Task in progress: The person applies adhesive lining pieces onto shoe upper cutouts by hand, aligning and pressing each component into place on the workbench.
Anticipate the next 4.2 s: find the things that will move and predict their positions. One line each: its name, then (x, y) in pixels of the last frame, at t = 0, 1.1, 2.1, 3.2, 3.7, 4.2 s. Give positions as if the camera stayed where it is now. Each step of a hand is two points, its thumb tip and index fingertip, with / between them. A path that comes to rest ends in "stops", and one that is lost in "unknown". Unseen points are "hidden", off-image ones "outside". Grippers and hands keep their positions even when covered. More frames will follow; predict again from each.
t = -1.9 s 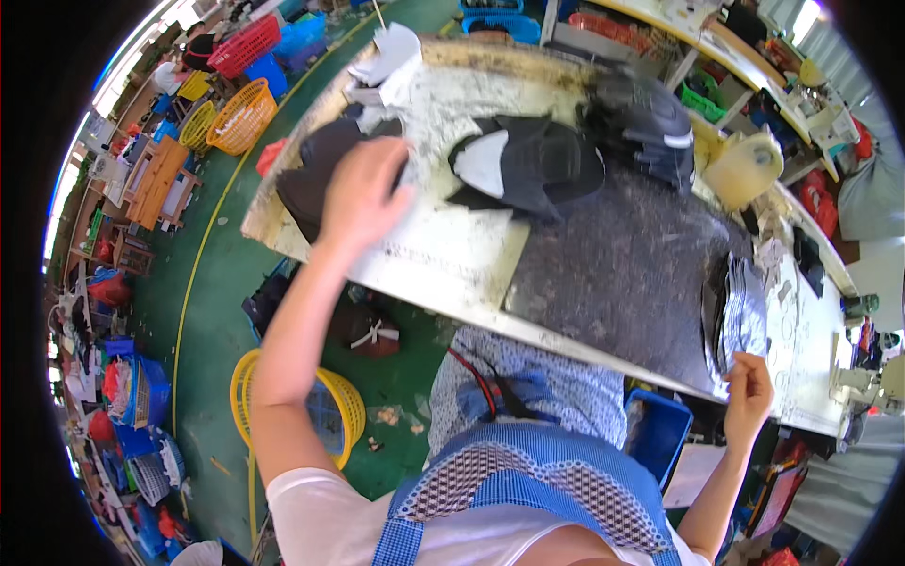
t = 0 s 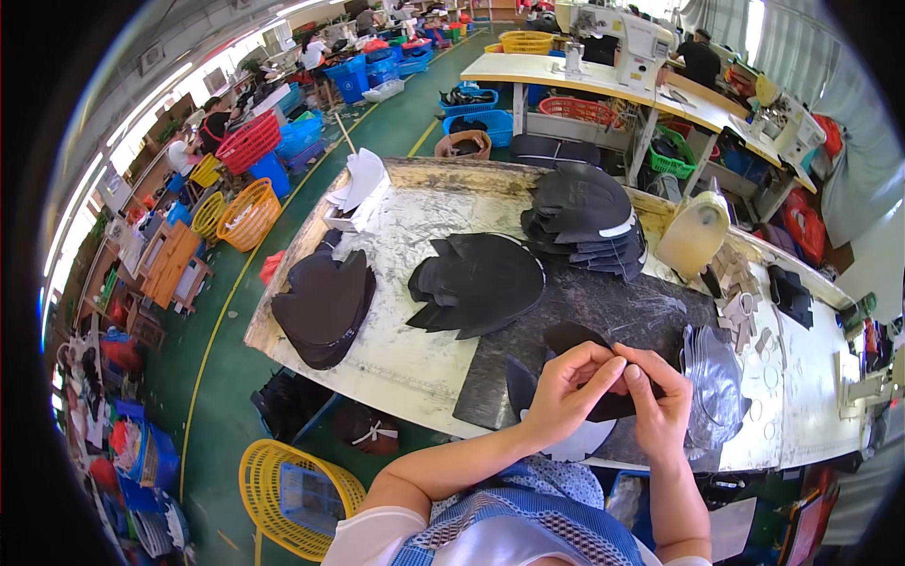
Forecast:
dark brown adhesive lining piece: (601, 379) (619, 384) (644, 424) (610, 553) (628, 405) (672, 375)
left hand: (618, 367)/(622, 368) (623, 361)/(629, 363) (628, 454)/(629, 432) (587, 552)/(604, 550) (639, 378)/(642, 363) (662, 383)/(678, 341)
right hand: (625, 373)/(618, 352) (638, 370)/(635, 348) (656, 405)/(652, 407) (649, 498)/(644, 500) (704, 430)/(636, 376) (743, 315)/(714, 298)

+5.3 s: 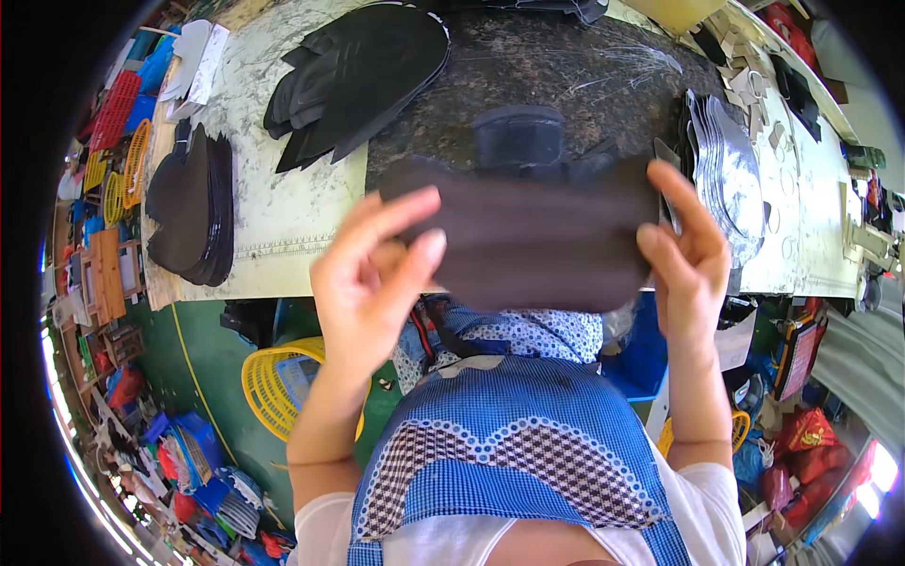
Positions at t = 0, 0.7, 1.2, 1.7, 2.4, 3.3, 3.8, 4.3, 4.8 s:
dark brown adhesive lining piece: (523, 238) (521, 208) (531, 216) (550, 208) (511, 200) hidden hidden hidden hidden
dark brown adhesive lining piece: (730, 177) (730, 177) (730, 177) (730, 177) (730, 177) (730, 177) (719, 158) (738, 164) (721, 194)
black shoe upper with white toe patch: (361, 78) (361, 78) (361, 78) (361, 78) (305, 62) (538, 202) stops
left hand: (439, 245)/(431, 197) (454, 224)/(446, 185) (455, 237)/(467, 219) (574, 206)/(567, 147) (409, 67)/(392, 70) (535, 241)/(565, 198) (518, 318)/(552, 306) (625, 377)/(651, 372) (680, 392)/(718, 358)
right hand: (639, 233)/(650, 176) (605, 222)/(615, 172) (598, 365)/(556, 345) (587, 212)/(628, 130) (591, 162)/(584, 118) (584, 271)/(546, 298) (727, 199)/(734, 199) (750, 183)/(749, 187) (743, 164)/(723, 164)

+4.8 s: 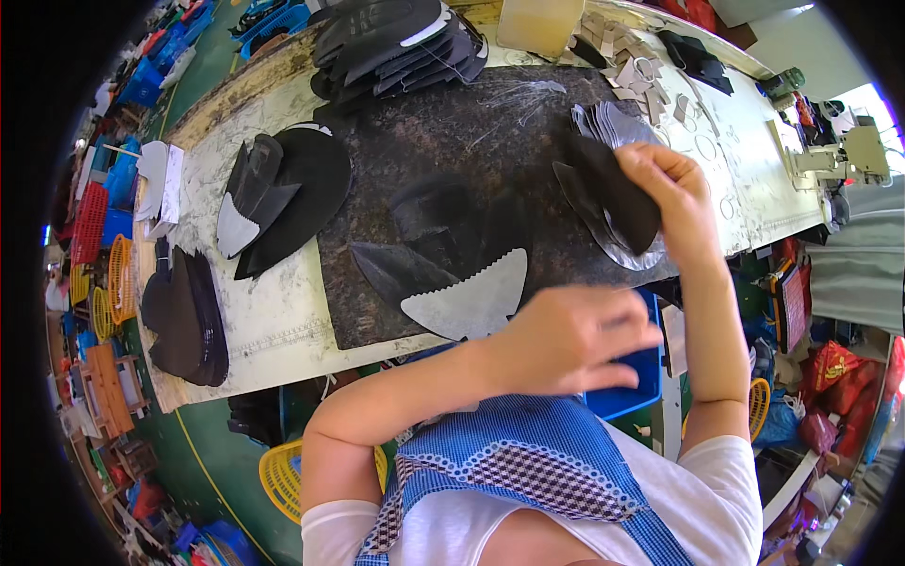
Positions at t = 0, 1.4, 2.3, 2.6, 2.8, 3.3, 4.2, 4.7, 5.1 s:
dark brown adhesive lining piece: (619, 191) (563, 254) hidden hidden hidden (567, 433) (587, 219) (475, 185) (482, 337)
clear plastic backing film: hidden hidden hidden (599, 322) (601, 329) (605, 342) (605, 342) hidden hidden
left hand: (635, 379)/(660, 335) (545, 195)/(551, 200) (562, 428)/(562, 415) (579, 410)/(582, 399) (581, 443)/(581, 435) (535, 449)/(540, 462) (539, 210)/(553, 132) (370, 145)/(412, 145) (436, 380)/(351, 297)
right hand: (628, 156)/(613, 164) (572, 203)/(558, 177) (557, 350)/(548, 348) (581, 333)/(536, 304) (556, 368)/(530, 362) (644, 349)/(647, 335) (615, 121)/(565, 112) (599, 183)/(606, 140) (584, 318)/(586, 272)

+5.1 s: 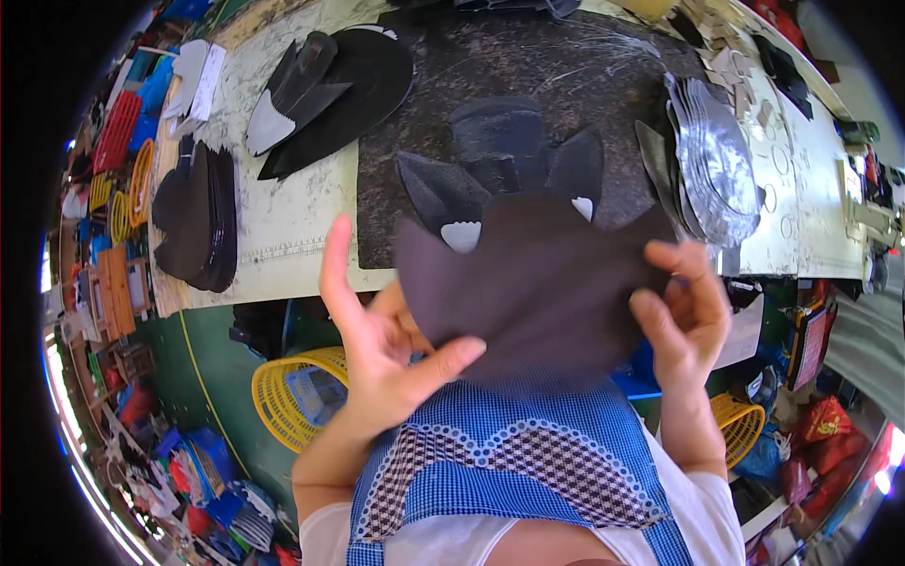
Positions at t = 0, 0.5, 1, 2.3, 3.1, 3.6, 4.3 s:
dark brown adhesive lining piece: (534, 290) (510, 199) (505, 207) (505, 210) hidden hidden hidden
dark brown adhesive lining piece: (718, 158) (718, 158) (718, 158) (718, 158) (627, 197) (617, 183) (602, 245)
black shoe upper with white toe patch: (294, 93) (294, 93) (294, 93) (288, 72) (508, 201) stops
left hand: (469, 329)/(387, 216) (442, 226)/(428, 183) (431, 242)/(423, 196) (276, 111)/(271, 83) (618, 275)/(631, 227) (601, 128)/(611, 144) (610, 247)/(658, 212)
right hand: (640, 295)/(654, 246) (600, 205)/(607, 157) (595, 222)/(599, 171) (478, 279)/(465, 174) (675, 151)/(661, 152) (631, 155)/(620, 116) (633, 237)/(608, 209)

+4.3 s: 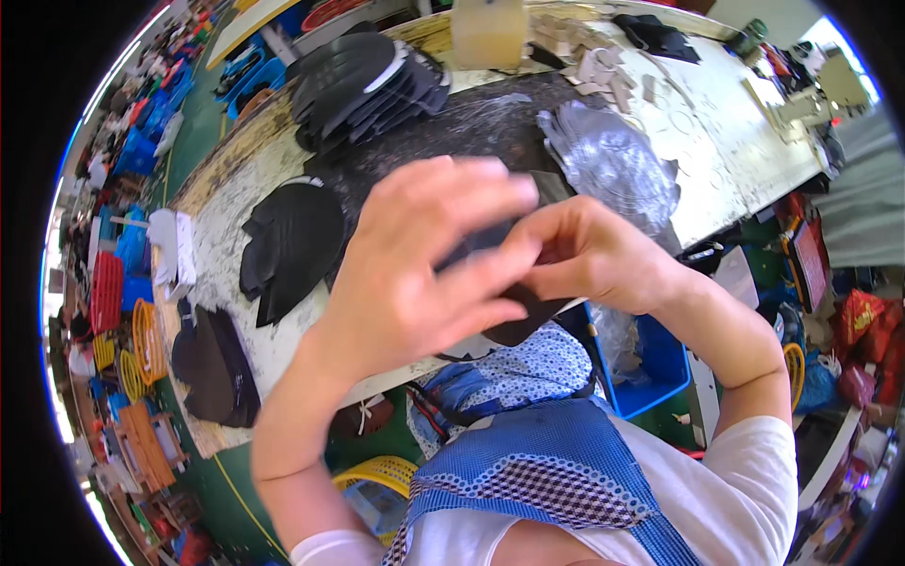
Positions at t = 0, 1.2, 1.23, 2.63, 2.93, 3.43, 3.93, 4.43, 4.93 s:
dark brown adhesive lining piece: (520, 290) (474, 241) (462, 242) (462, 144) (466, 208) (467, 367) (448, 287) (445, 288) (442, 278)
left hand: (498, 296)/(505, 257) (455, 208)/(424, 201) (428, 201)/(398, 199) (395, 54)/(393, 53) (345, 189)/(359, 186) (413, 397)/(343, 366) (406, 322)/(392, 295) (367, 334)/(348, 311) (434, 388)/(424, 306)
right hand: (518, 278)/(494, 266) (549, 220)/(512, 216) (511, 238)/(506, 217) (585, 163)/(598, 60) (614, 175)/(526, 162) (550, 342)/(540, 295) (518, 269)/(509, 221) (556, 238)/(542, 194) (468, 322)/(434, 305)

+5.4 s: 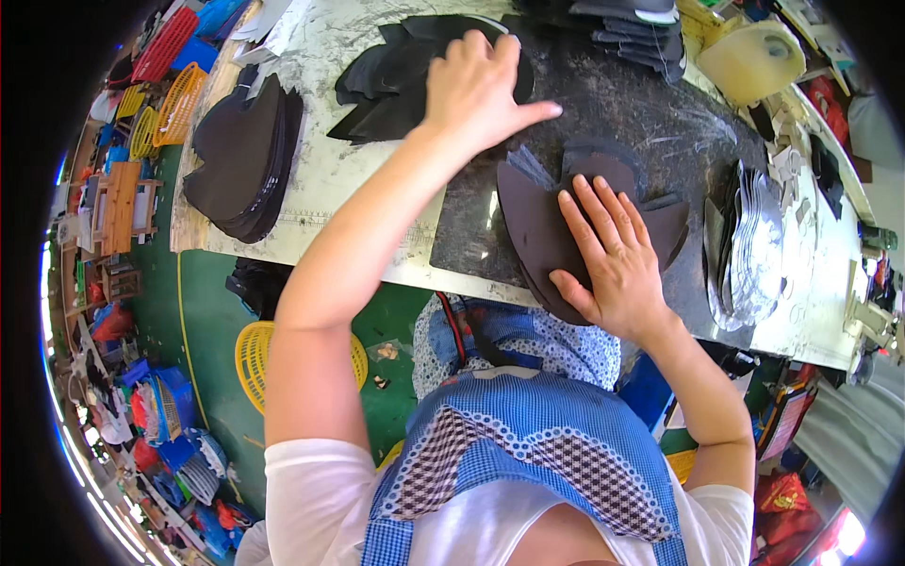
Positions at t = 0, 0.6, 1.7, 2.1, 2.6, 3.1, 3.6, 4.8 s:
dark brown adhesive lining piece: (755, 248) (755, 248) (759, 238) (768, 232) (725, 234) (698, 269) hidden (607, 224)
black shoe upper with white toe patch: (421, 78) (479, 126) (554, 215) stops
left hand: (540, 98)/(502, 60) (448, 117)/(440, 123) (585, 281)/(608, 246) (626, 311)/(647, 301) (738, 220)/(739, 219) (722, 208)/(721, 221) (678, 361)/(696, 362) (554, 153)/(535, 136)
right hand: (563, 272)/(570, 195) (536, 75)/(529, 111) (754, 269)/(758, 269) (759, 262)/(761, 267) (733, 243)/(740, 201) (742, 228)/(730, 201) (703, 320)/(694, 306) (714, 260)/(712, 245)

